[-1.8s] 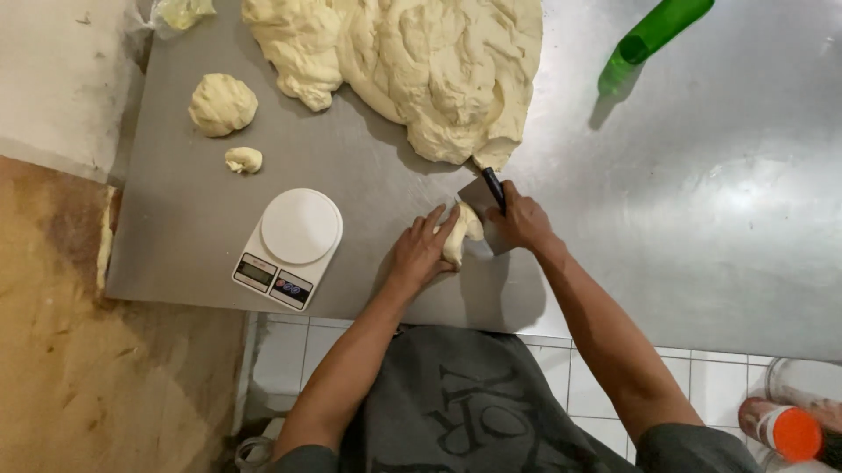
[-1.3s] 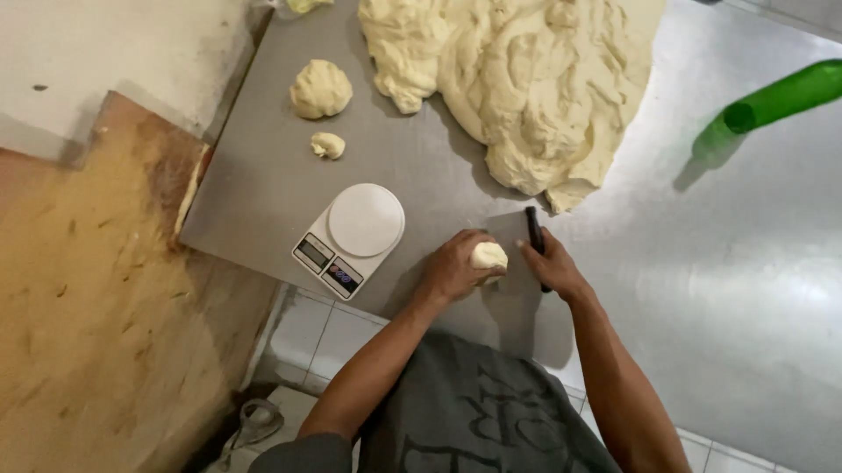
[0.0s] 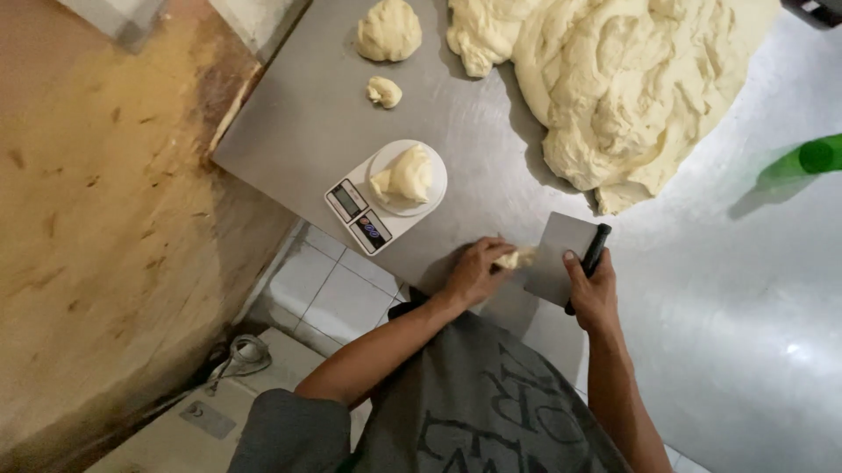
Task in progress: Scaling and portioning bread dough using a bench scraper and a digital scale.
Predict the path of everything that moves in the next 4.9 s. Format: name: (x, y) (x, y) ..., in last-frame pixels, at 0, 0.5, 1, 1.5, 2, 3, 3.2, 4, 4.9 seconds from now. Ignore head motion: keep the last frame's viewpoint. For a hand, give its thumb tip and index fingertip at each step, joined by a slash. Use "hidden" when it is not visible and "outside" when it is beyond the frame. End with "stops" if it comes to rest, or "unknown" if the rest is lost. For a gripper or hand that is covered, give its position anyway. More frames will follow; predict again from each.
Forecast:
bench scraper with black handle: (568, 261) (516, 242) (512, 256) (558, 278) (506, 255) (428, 185) (430, 175) (550, 226) (473, 234)
small dough scrap: (514, 259) (501, 247) (508, 249) (514, 250) (469, 234) (469, 234) (469, 234) (493, 229) (457, 236)
left hand: (512, 272)/(517, 245) (496, 256)/(496, 244) (448, 206)/(451, 175) (507, 248)/(518, 233) (456, 233)/(457, 209) (394, 178)/(394, 168) (404, 193)/(408, 181) (494, 232)/(490, 219) (453, 237)/(456, 225)
right hand: (564, 250)/(573, 248) (514, 256)/(538, 244) (508, 244)/(535, 243) (553, 263)/(561, 263) (499, 246)/(518, 244) (413, 184)/(440, 181) (417, 177)/(442, 175) (544, 216)/(563, 206) (470, 243)/(494, 230)

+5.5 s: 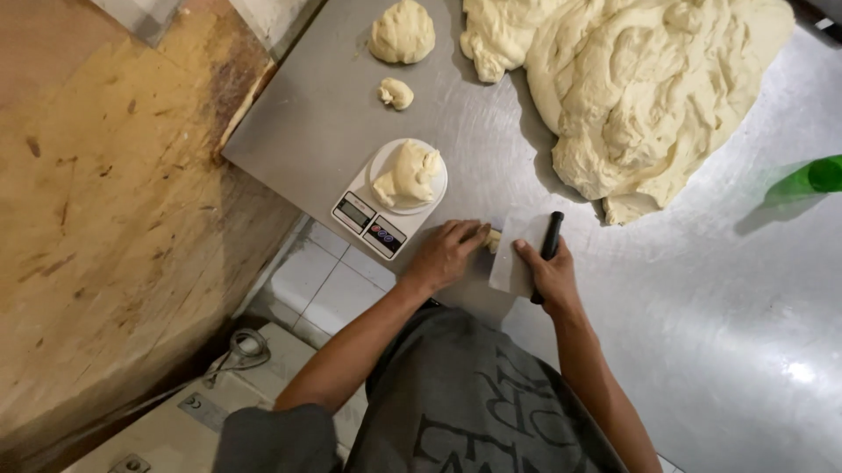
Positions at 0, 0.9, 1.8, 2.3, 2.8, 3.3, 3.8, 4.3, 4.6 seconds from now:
bench scraper with black handle: (525, 254) (514, 270) (521, 284) (512, 300) (599, 405) outside outside outside outside
dough portion: (408, 173) (408, 173) (427, 184) (390, 161) (626, 378) outside outside outside hidden
small dough scrap: (492, 239) hidden (478, 261) stops
left hand: (468, 245)/(487, 228) (484, 246)/(485, 239) (417, 232)/(439, 176) (401, 185)/(393, 169) unknown
right hand: (517, 243)/(528, 239) (504, 264)/(528, 261) (515, 274)/(535, 277) (514, 294)/(533, 295) (615, 404)/(610, 401) outside outside outside (698, 472)/outside

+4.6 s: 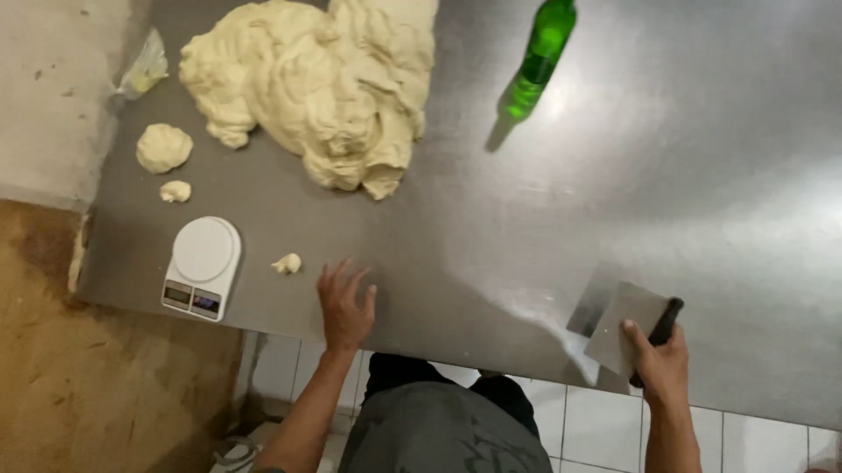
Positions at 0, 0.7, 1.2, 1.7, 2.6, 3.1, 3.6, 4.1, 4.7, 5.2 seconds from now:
bench scraper with black handle: (634, 335) (371, 206) (406, 171) (393, 113) (315, 126) (326, 96) (344, 115) (372, 122) (381, 135) (408, 135)
dough portion: hidden hidden hidden hidden hidden (338, 130) (352, 142) (353, 150) (368, 161) (356, 201)
left hand: (374, 292)/(368, 274) (268, 262)/(209, 226) (366, 78)/(326, 34) (351, 105)/(303, 86) (349, 148)/(334, 143) (349, 150)/(314, 126) (366, 162)/(344, 142) (379, 183)/(343, 146) (386, 196)/(376, 160) (361, 237)/(365, 203)
right hand: (624, 325)/(647, 325) (368, 210)/(388, 191) (399, 160)/(417, 159) (389, 115)/(408, 98) (315, 122)/(317, 114) (325, 102)/(330, 90) (349, 115)/(351, 108) (372, 127)/(375, 120) (384, 140)/(388, 130) (404, 134)/(420, 125)

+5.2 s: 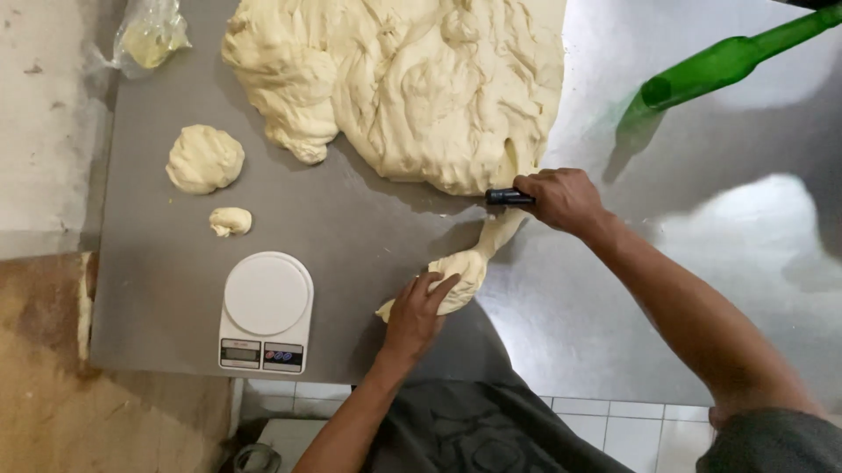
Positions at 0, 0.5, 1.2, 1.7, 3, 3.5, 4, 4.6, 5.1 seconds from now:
bench scraper with black handle: (513, 201) (491, 204) (442, 176) (476, 275) (457, 310) (486, 324) (441, 333) (477, 361) (586, 430)
dough portion: (455, 280) (460, 275) (440, 310) (436, 297) (216, 338) (216, 338) (216, 338) (295, 343) (544, 369)
tapered dough offcut: (500, 230) (495, 233) (489, 277) (519, 267) stops
left hand: (441, 309)/(455, 275) (456, 302)/(445, 254) (432, 341)/(426, 288) (434, 322)/(428, 268) (336, 315)/(326, 275) (441, 336)/(432, 322) (384, 333)/(366, 309) (313, 300)/(284, 282) (459, 316)/(454, 293)
right hand: (510, 200)/(529, 193) (488, 222)/(504, 207) (450, 176)/(453, 167) (474, 268)/(491, 261) (451, 305)/(454, 296) (476, 324)/(492, 303) (432, 341)/(448, 320) (457, 371)/(473, 352) (593, 433)/(594, 418)

